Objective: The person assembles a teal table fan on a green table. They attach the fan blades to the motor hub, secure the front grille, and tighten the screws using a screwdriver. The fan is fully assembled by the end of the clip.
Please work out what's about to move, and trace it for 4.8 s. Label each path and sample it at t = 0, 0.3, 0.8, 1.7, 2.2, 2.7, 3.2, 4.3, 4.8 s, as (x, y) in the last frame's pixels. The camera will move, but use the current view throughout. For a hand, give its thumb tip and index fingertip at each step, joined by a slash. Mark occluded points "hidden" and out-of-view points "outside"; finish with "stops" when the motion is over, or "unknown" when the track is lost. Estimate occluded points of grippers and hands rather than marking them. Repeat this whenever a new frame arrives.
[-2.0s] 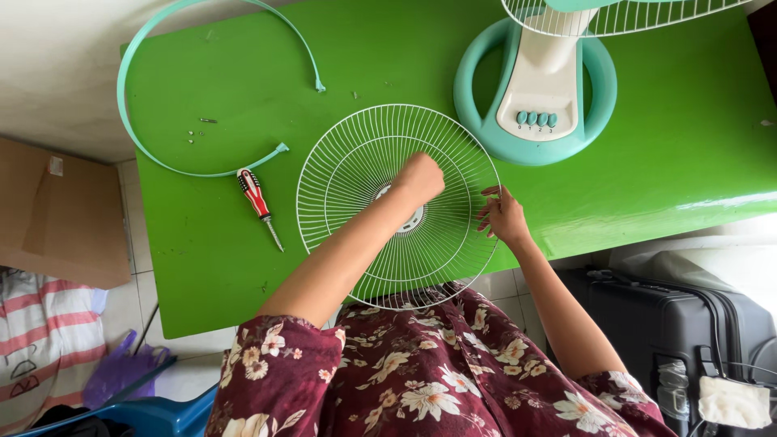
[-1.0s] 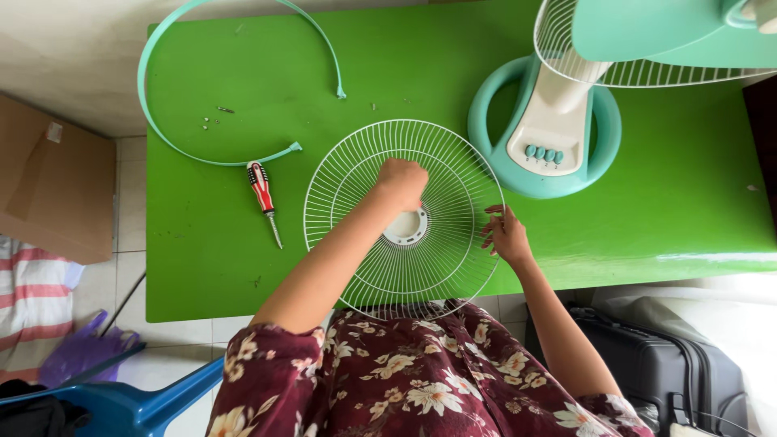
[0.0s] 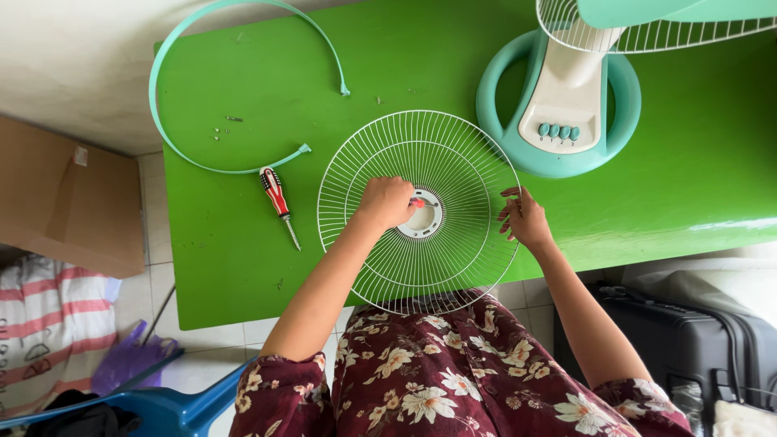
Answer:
white wire fan grille: (419, 212) (417, 215) (412, 213) (405, 216) (410, 213) (423, 199) (411, 202) (402, 207) (412, 205)
small screwdriver with red and dark blue handle: (416, 204) (414, 204) (415, 205) hidden hidden hidden hidden hidden (410, 188)
left hand: (415, 207)/(400, 205) (416, 205)/(401, 205) (422, 204)/(418, 208) (444, 213)/(438, 215) (414, 204)/(411, 206) (425, 186)/(425, 186) (453, 197)/(449, 199) (443, 199)/(438, 198) (429, 201)/(412, 196)
right hand: (509, 202)/(504, 194) (512, 203)/(507, 196) (518, 205)/(512, 197) (520, 208)/(514, 202) (511, 205)/(509, 199) (512, 205)/(503, 203) (506, 216)/(499, 209) (519, 209)/(512, 203) (511, 206)/(521, 198)

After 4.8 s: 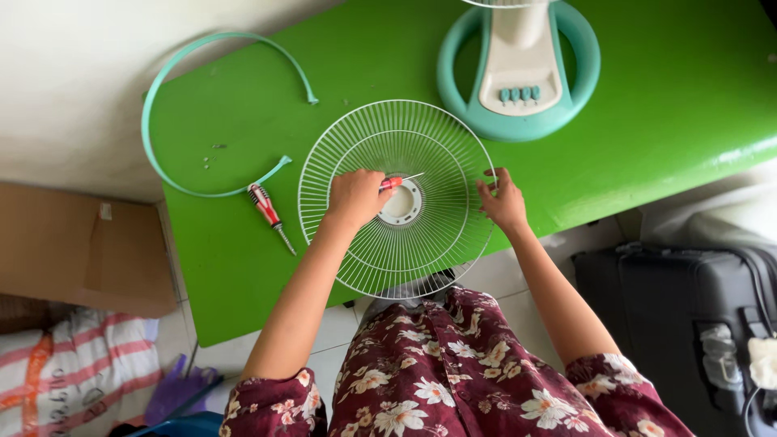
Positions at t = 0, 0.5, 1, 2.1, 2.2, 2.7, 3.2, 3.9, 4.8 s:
white wire fan grille: (397, 199) (403, 190) (414, 202) (414, 202) (414, 202) (414, 202) (414, 202) (414, 202) (432, 192)
small screwdriver with red and dark blue handle: (390, 183) (349, 236) (272, 309) (249, 282) (244, 284) (236, 299) (260, 263) stops
left hand: (393, 194)/(376, 192) (333, 260)/(336, 257) (262, 351)/(255, 323) (225, 305)/(226, 279) (217, 306)/(220, 283) (204, 323)/(207, 298) (211, 324)/(205, 299) (340, 269)/(314, 239) (337, 204)/(323, 178)
right hand: (478, 183)/(488, 173) (380, 229)/(386, 200) (240, 350)/(241, 331) (221, 296)/(228, 282) (215, 299)/(224, 284) (203, 321)/(218, 307) (244, 368)/(254, 356) (394, 374)/(412, 351) (427, 225)/(424, 189)

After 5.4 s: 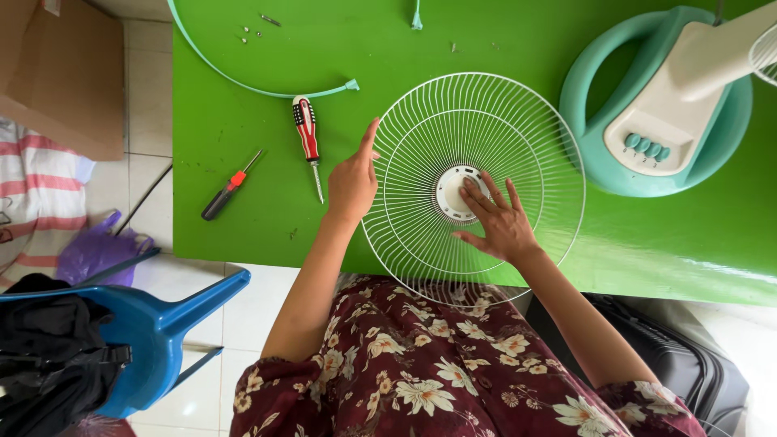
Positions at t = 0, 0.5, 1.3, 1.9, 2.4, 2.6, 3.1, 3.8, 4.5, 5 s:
left hand: (367, 165)/(371, 118) (369, 177)/(365, 136) (384, 159)/(385, 120) (395, 202)/(388, 157) (323, 302)/(309, 267) (299, 330)/(289, 296) (182, 316)/(173, 284) (15, 189)/(25, 166) (96, 13)/(118, 9) (164, 9)/(184, 12)
right hand: (455, 236)/(461, 189) (461, 228)/(466, 186) (467, 229)/(473, 190) (465, 299)/(498, 269) (374, 348)/(392, 320) (333, 359)/(344, 336) (196, 324)/(198, 304) (111, 187)/(121, 175) (143, 50)/(154, 46) (175, 29)/(187, 29)

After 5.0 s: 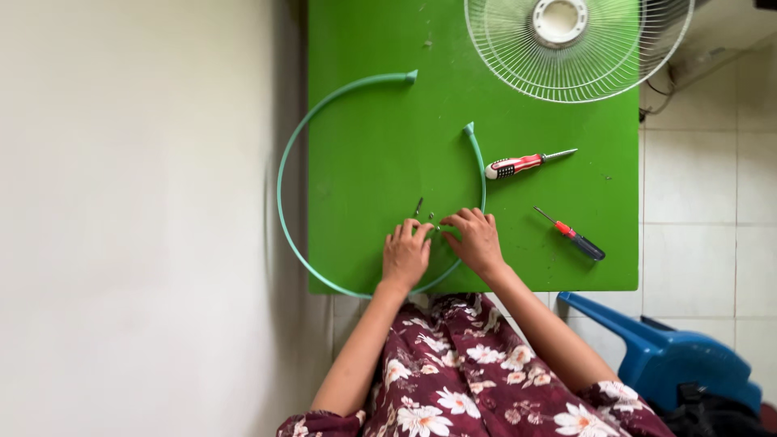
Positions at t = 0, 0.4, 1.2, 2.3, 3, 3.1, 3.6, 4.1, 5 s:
tiny metal screw: (438, 227) (447, 226) outside outside outside outside outside outside outside
left hand: (428, 242)/(429, 226) (439, 236)/(443, 220) outside outside outside outside outside outside outside
right hand: (445, 233)/(445, 223) (453, 229)/(455, 226) outside outside outside outside outside outside outside

